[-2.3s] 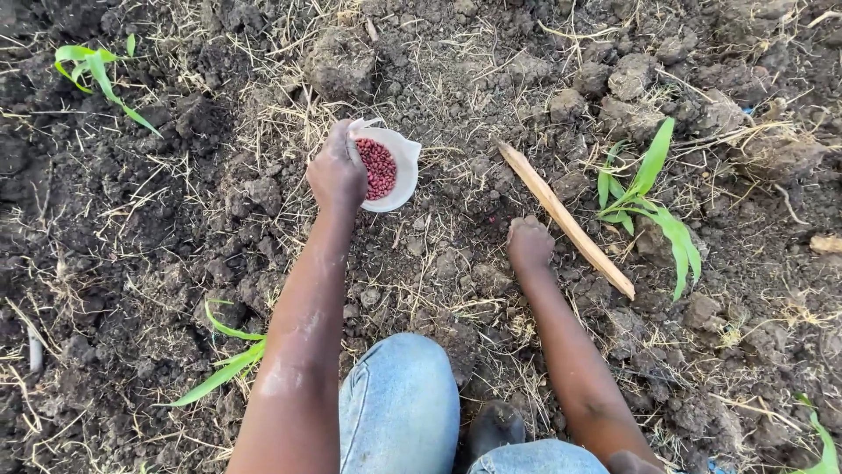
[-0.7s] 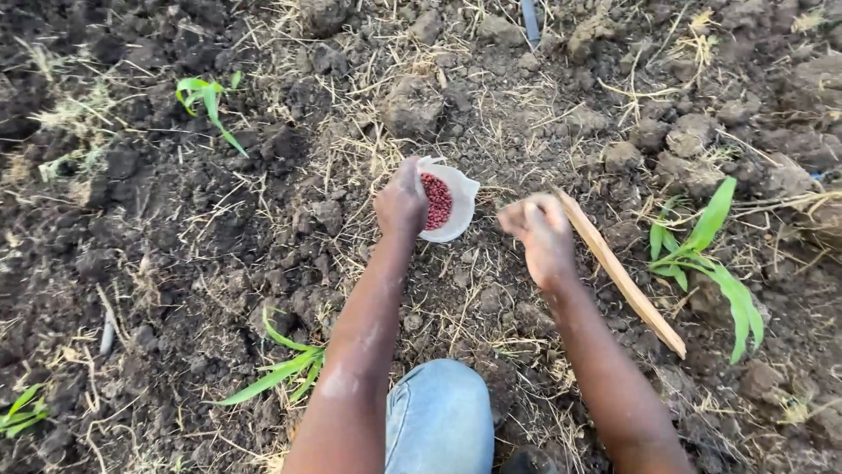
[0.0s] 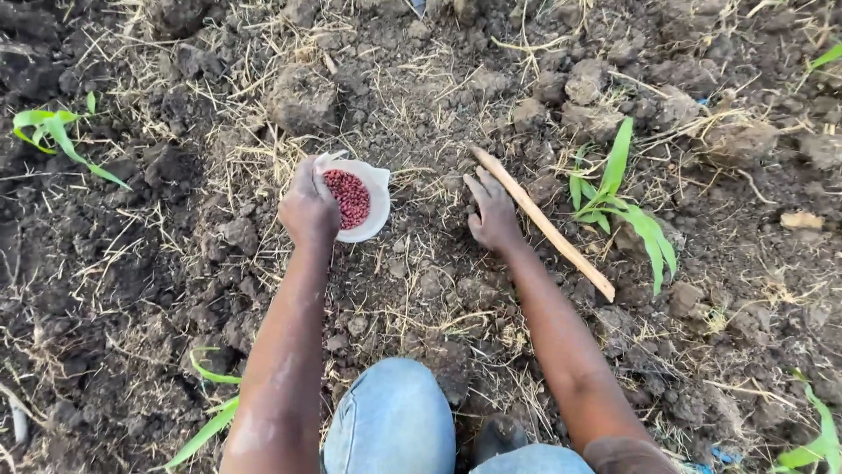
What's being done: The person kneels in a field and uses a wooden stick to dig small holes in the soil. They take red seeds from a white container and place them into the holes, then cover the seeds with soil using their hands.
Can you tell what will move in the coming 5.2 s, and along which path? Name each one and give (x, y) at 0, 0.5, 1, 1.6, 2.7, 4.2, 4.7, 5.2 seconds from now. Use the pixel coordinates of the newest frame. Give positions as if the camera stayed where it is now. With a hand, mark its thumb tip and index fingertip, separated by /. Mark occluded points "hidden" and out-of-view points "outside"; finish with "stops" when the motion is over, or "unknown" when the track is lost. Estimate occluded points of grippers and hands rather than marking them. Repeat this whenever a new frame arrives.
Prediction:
white plastic jug of red seeds: (354, 200) (353, 199) (352, 197) (350, 202) (348, 193) (6, 417) (82, 284) (180, 294)
pointed wooden stick: (543, 224) (543, 224) (543, 224) (543, 224) (545, 263) hidden hidden hidden
left hand: (319, 167)/(322, 158) (320, 169)/(322, 161) (315, 169)/(320, 159) (322, 171)/(320, 163) (319, 161)/(318, 155) outside (74, 336)/(53, 333) (189, 335)/(154, 335)
right hand: (475, 215)/(465, 176) (471, 235)/(478, 206) (476, 263)/(494, 226) (425, 250)/(427, 220) (551, 294)/(564, 283) unknown

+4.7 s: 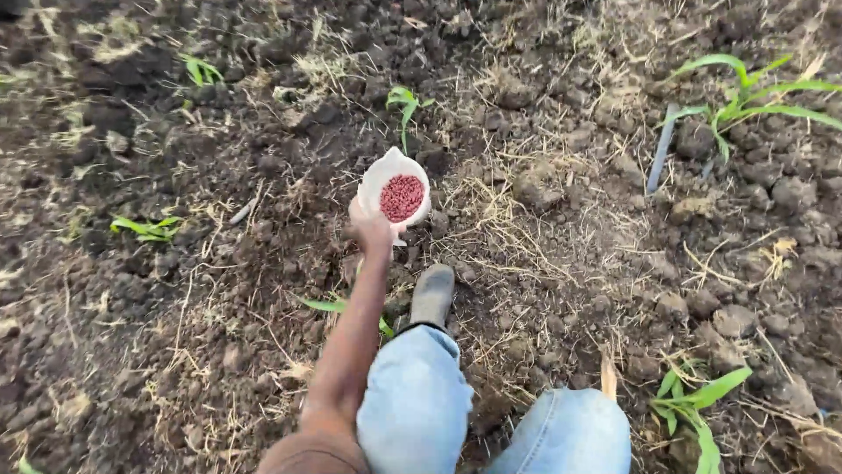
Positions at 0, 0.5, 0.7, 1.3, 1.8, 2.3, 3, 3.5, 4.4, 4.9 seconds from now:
white plastic jug of red seeds: (396, 192) (394, 228) (401, 233) (395, 243) (399, 241) (399, 242) (396, 246) (393, 250) (395, 257) (392, 250)
pointed wooden stick: hidden hidden (538, 282) (540, 233) (508, 269) (531, 243) (503, 239) (523, 233) (494, 245) (490, 224)
left hand: (374, 211)/(362, 201) (380, 251)/(363, 235) (380, 249)/(369, 234) (375, 253)/(360, 241) (380, 255)/(370, 241) (381, 259)/(378, 264) (377, 259)/(381, 269) (375, 257)/(379, 275) (379, 272)/(377, 277) (375, 262)/(373, 273)

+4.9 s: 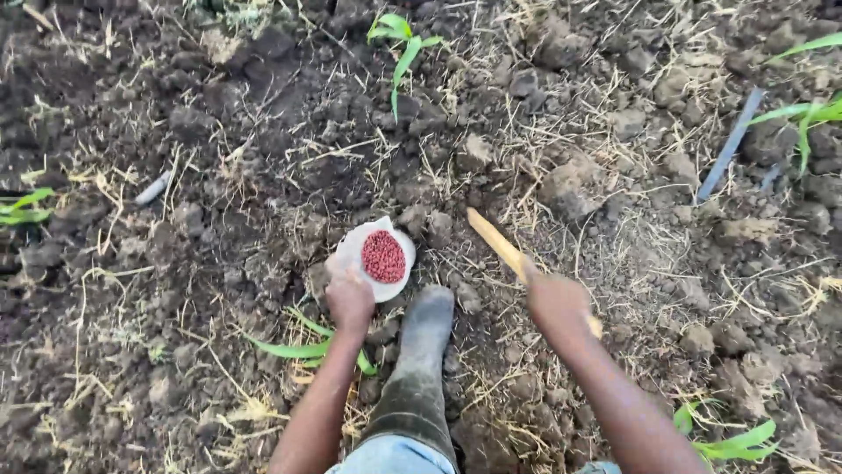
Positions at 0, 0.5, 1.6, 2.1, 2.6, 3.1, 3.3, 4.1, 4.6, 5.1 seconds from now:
white plastic jug of red seeds: (376, 259) (381, 257) (403, 273) (432, 282) (424, 290) (417, 292) (417, 290) (407, 284) (409, 286) (408, 277)
pointed wooden stick: (529, 270) (551, 264) (550, 234) stops
left hand: (355, 278)/(352, 288) (354, 283)/(359, 293) (375, 272)/(373, 274) (401, 302)/(407, 271) (400, 305)/(402, 276) (386, 303)/(388, 276) (388, 302)/(389, 273) (374, 295)/(374, 268) (375, 292)/(369, 263) (372, 286)/(366, 256)
right hand: (537, 296)/(535, 288) (549, 308)/(556, 326) (487, 286)/(482, 280) (418, 297)/(416, 283) (455, 283)/(425, 277) (497, 247)/(494, 223) (501, 217)/(497, 195) (441, 201)/(440, 194) (495, 200)/(502, 153) (483, 197)/(479, 193)

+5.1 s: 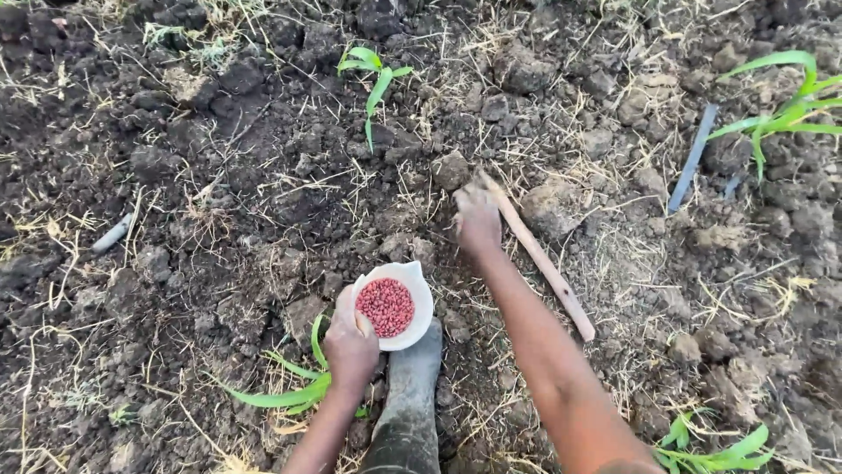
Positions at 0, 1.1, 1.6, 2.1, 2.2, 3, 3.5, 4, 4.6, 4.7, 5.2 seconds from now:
white plastic jug of red seeds: (393, 305) (395, 318) (385, 313) (407, 311) (424, 308) (512, 335) (511, 331) (516, 335) (515, 328) (515, 336) (527, 336)
pointed wooden stick: (537, 253) (625, 355) (671, 393) (624, 379) (628, 378) (613, 366) (623, 367) (707, 420) (605, 355) (604, 358) (652, 379)
left hand: (357, 317)/(349, 286) (357, 328)/(352, 296) (352, 328)/(341, 295) (375, 322)/(368, 285) (392, 314)/(388, 284) (483, 316)/(493, 296) (487, 311)/(490, 287) (499, 314)/(502, 295) (491, 310)/(499, 285) (495, 310)/(501, 290) (512, 320)/(515, 301)
right hand: (463, 218)/(459, 214) (633, 397)/(635, 357) (690, 430)/(678, 384) (623, 404)/(627, 367) (630, 411)/(633, 375) (616, 406)/(614, 415) (618, 398)/(620, 381) (712, 438)/(709, 449) (604, 383)/(597, 386) (603, 388)/(599, 390) (663, 411)/(663, 419)

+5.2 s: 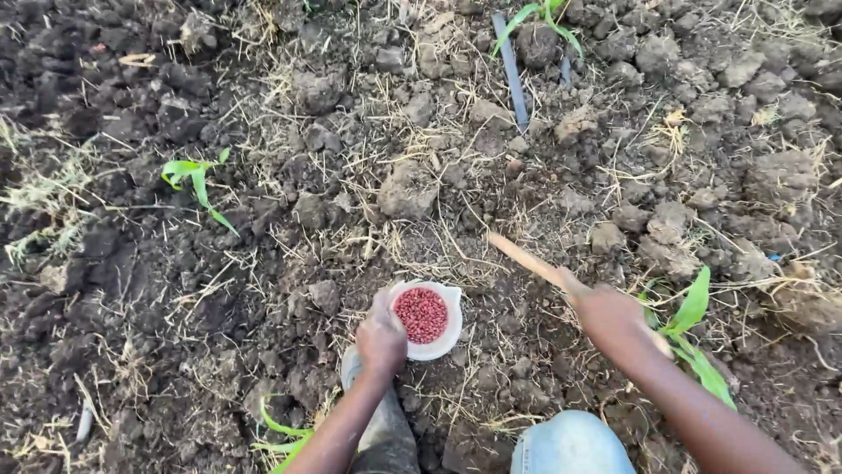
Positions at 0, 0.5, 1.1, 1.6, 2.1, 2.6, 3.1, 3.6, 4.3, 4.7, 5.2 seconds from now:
pointed wooden stick: (571, 286) (549, 287) (575, 220) (577, 228) stops
left hand: (400, 314)/(400, 294) (389, 313)/(390, 286) (389, 314)/(389, 280) (389, 317)/(388, 284) (385, 314)/(387, 287) (383, 315)/(384, 289) (385, 313)/(387, 287) (391, 312)/(393, 293) (387, 314)/(390, 291) stops
right hand: (583, 313)/(592, 317) (560, 312)/(555, 287) (544, 239)/(550, 217) (490, 244)/(485, 203) (489, 241)/(489, 194) (464, 220)/(479, 187) (452, 219)/(476, 209) (486, 255)/(486, 244) (452, 232)/(467, 212) stops

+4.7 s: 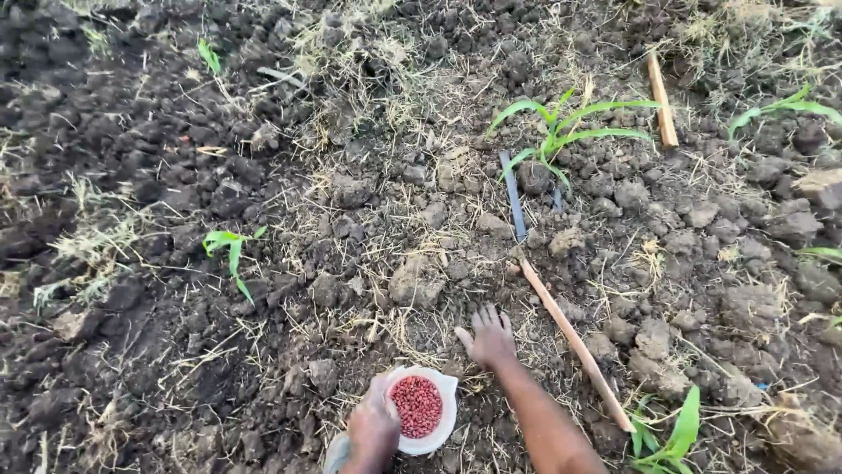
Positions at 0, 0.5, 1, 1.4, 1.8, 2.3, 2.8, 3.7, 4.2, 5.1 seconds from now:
left hand: (387, 401)/(388, 371) (386, 400)/(388, 372) (388, 398)/(389, 373) (390, 407)/(393, 387) (385, 402)/(387, 371) (384, 403)/(386, 369) (389, 408)/(386, 372) (386, 406)/(390, 389) stops
right hand: (455, 327)/(471, 311) (454, 327)/(472, 312) (479, 362)/(481, 366) (466, 329)/(475, 309) (483, 407)/(481, 388) (418, 414)/(409, 401) (415, 413)/(405, 402) (530, 354)/(519, 330) (523, 331)/(520, 317) (523, 311)/(509, 307)

